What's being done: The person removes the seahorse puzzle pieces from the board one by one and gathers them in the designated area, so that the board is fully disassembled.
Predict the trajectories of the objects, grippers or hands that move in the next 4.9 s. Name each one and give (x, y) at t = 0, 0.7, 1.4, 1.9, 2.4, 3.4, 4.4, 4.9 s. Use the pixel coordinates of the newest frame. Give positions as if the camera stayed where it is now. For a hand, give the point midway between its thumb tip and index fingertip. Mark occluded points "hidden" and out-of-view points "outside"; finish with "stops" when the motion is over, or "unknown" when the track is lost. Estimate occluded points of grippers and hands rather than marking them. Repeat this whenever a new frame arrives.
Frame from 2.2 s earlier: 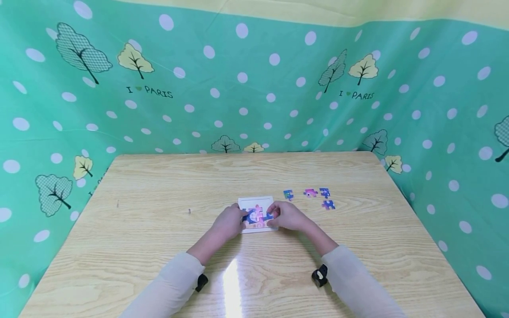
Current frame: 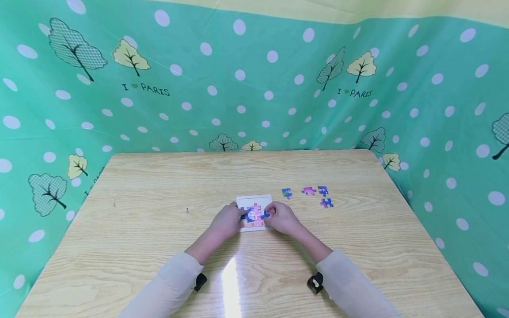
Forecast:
blue and yellow puzzle piece: (266, 217) (266, 217) (266, 217) (265, 217) (268, 217) (272, 216) (304, 215) (325, 218)
right hand: (262, 218) (261, 217) (261, 219) (259, 219) (264, 218) (270, 215) (304, 214) (326, 215)

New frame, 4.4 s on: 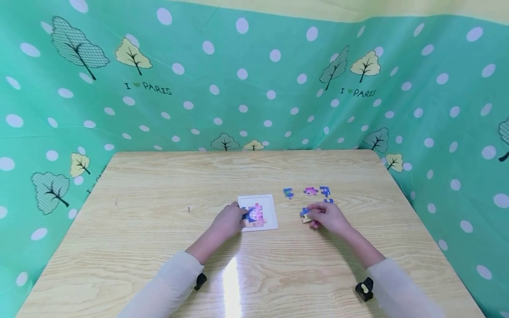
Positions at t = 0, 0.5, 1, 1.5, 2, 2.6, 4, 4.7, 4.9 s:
blue and yellow puzzle piece: (305, 216) (327, 219) (335, 220) (336, 218) (334, 217) (333, 218) hidden (332, 217) (332, 217)
right hand: (306, 214) (328, 216) (336, 218) (338, 218) (336, 217) (334, 217) (304, 203) (281, 204) (275, 204)

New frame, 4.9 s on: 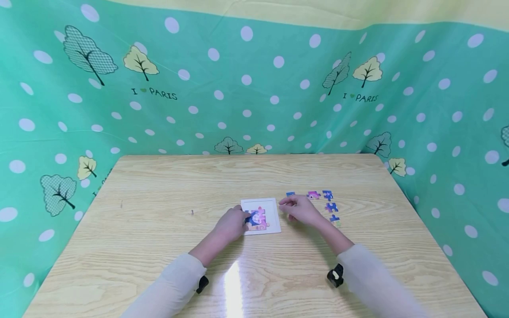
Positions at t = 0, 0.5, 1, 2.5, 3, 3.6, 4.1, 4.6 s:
right hand: (277, 207) (267, 209) (263, 210) (258, 216) stops

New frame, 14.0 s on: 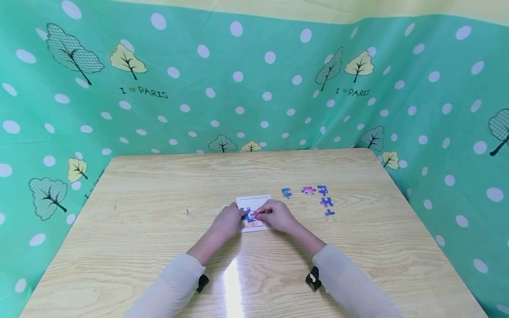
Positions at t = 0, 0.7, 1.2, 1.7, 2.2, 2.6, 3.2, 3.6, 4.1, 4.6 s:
pink puzzle piece: (254, 214) (254, 216) (256, 212) (262, 207) (269, 205) (280, 204) (297, 204) (305, 205) (310, 205) (311, 203)
right hand: (253, 217) (252, 219) (254, 215) (260, 207) (268, 204) (278, 203) (296, 202) (305, 204) (309, 203) (310, 202)

